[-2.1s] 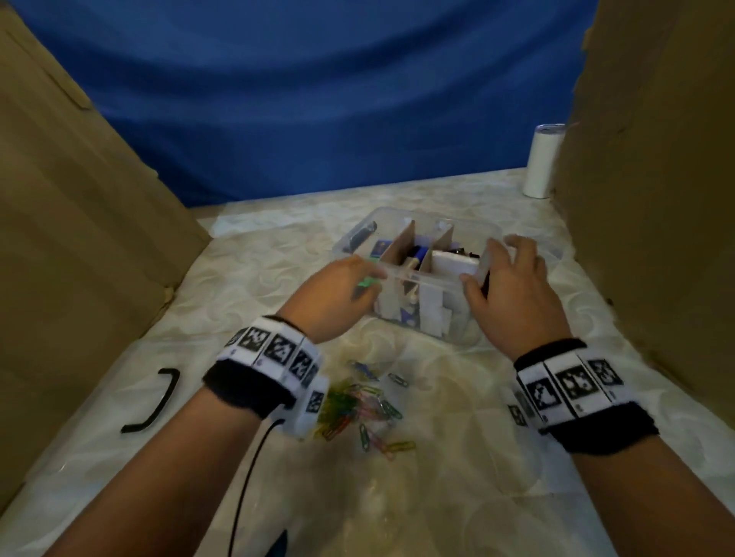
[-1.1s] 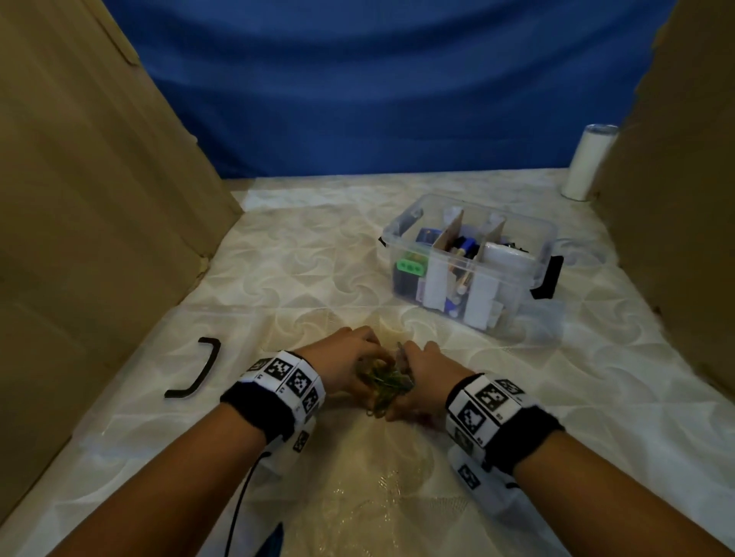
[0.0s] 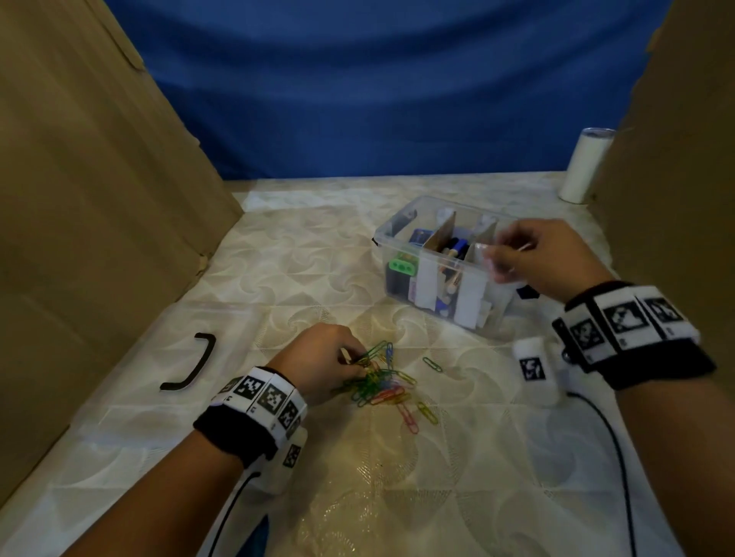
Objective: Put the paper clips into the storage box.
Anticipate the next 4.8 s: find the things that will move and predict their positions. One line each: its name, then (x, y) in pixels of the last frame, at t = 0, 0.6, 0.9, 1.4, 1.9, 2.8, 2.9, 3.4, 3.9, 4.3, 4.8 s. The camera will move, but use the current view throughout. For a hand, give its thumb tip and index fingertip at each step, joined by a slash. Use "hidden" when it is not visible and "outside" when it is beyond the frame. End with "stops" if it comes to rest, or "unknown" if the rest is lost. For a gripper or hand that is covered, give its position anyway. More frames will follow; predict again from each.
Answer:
small bunch of colored paper clips: (365, 357) (359, 354) (434, 271) hidden hidden hidden hidden hidden hidden hidden hidden
small bunch of colored paper clips: hidden hidden hidden hidden hidden hidden hidden (369, 367) (376, 353) (389, 340) (515, 235)
left hand: (367, 370)/(370, 360) (363, 370)/(364, 360) (444, 284)/(441, 275) (506, 266)/(499, 257) (387, 298)/(405, 289) (375, 399)/(375, 368) (375, 393)/(374, 370) (365, 378)/(365, 367) (375, 364)/(375, 354) (386, 354)/(387, 343) (510, 247)/(506, 239)
right hand: (488, 252)/(491, 254) (503, 237)/(488, 241) (528, 264)/(531, 254) (529, 265)/(530, 252) (476, 296)/(482, 269) (383, 405)/(394, 372) (389, 393)/(393, 372) (415, 376)/(418, 378) (490, 252)/(489, 251) (530, 258)/(528, 250) (529, 258)/(528, 244)

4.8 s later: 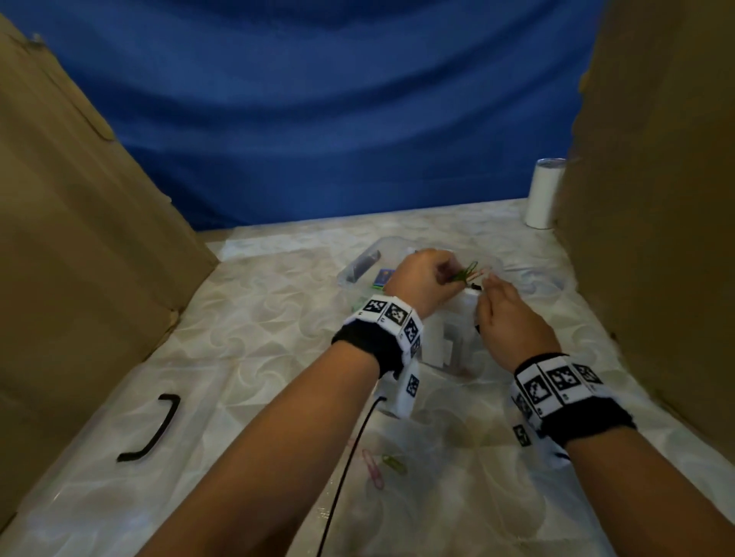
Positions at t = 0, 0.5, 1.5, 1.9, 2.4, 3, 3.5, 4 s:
pile of colored paper clips: (379, 463) (379, 463) (296, 453) (291, 452) (291, 448) (223, 418) (257, 439) (285, 445)
few pink paper clips: hidden hidden (364, 462) (356, 463) (375, 402) (376, 408) (376, 414) hidden
left hand: (461, 285)/(458, 278) (434, 294)/(445, 286) (311, 454)/(311, 438) (310, 448)/(311, 436) (303, 447)/(309, 439) (278, 406)/(280, 402) (303, 397)/(306, 423) (317, 435)/(304, 445)
right hand: (482, 294)/(483, 279) (484, 295)/(485, 279) (374, 467)/(382, 457) (363, 472)/(371, 451) (374, 411)/(365, 397) (320, 425)/(330, 419) (374, 382)/(365, 401) (323, 460)/(330, 440)

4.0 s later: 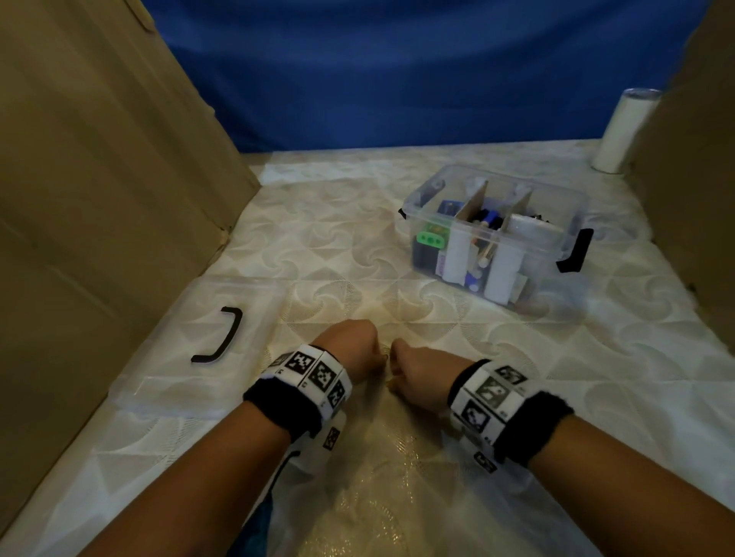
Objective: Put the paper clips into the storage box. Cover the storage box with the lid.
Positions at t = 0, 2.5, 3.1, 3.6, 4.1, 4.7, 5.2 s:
clear lid with black handle: (207, 339) (207, 339) (216, 338) (224, 338) (268, 226) (488, 161) (515, 196)
left hand: (380, 356)/(367, 363) (573, 267)/(544, 268) (271, 326)/(252, 308) (259, 381)/(223, 339) (292, 310)/(278, 242) (415, 192)/(383, 155) (445, 189)/(431, 174)
right hand: (389, 378)/(393, 362) (573, 227)/(583, 212) (408, 252)/(408, 214) (268, 305)/(273, 281) (355, 195)/(358, 181) (565, 204)/(599, 174) (552, 225)/(599, 207)

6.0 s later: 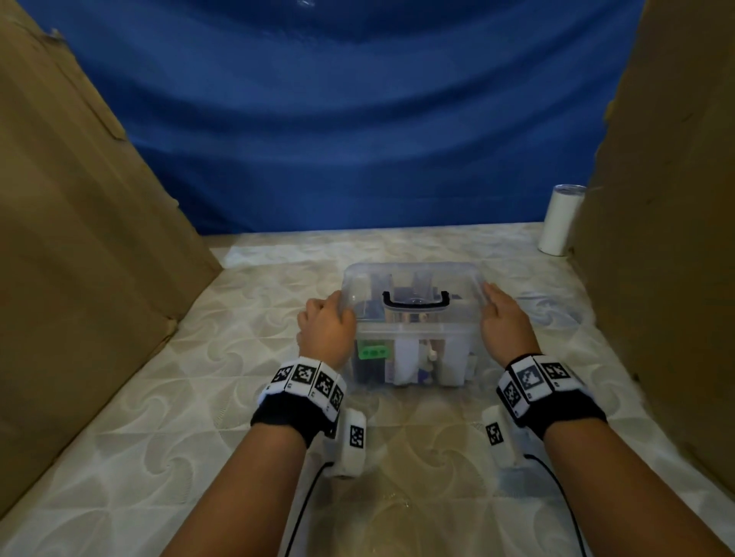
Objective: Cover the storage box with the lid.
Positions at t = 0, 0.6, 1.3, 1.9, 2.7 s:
left hand: (346, 307)/(341, 291) (361, 303)/(340, 308) (383, 299)/(346, 296) (383, 299)/(359, 277) (380, 298)/(354, 277)
right hand: (489, 303)/(482, 283) (486, 301)/(474, 289) (489, 302)/(484, 280) (448, 288)/(487, 274) (467, 292)/(481, 277)

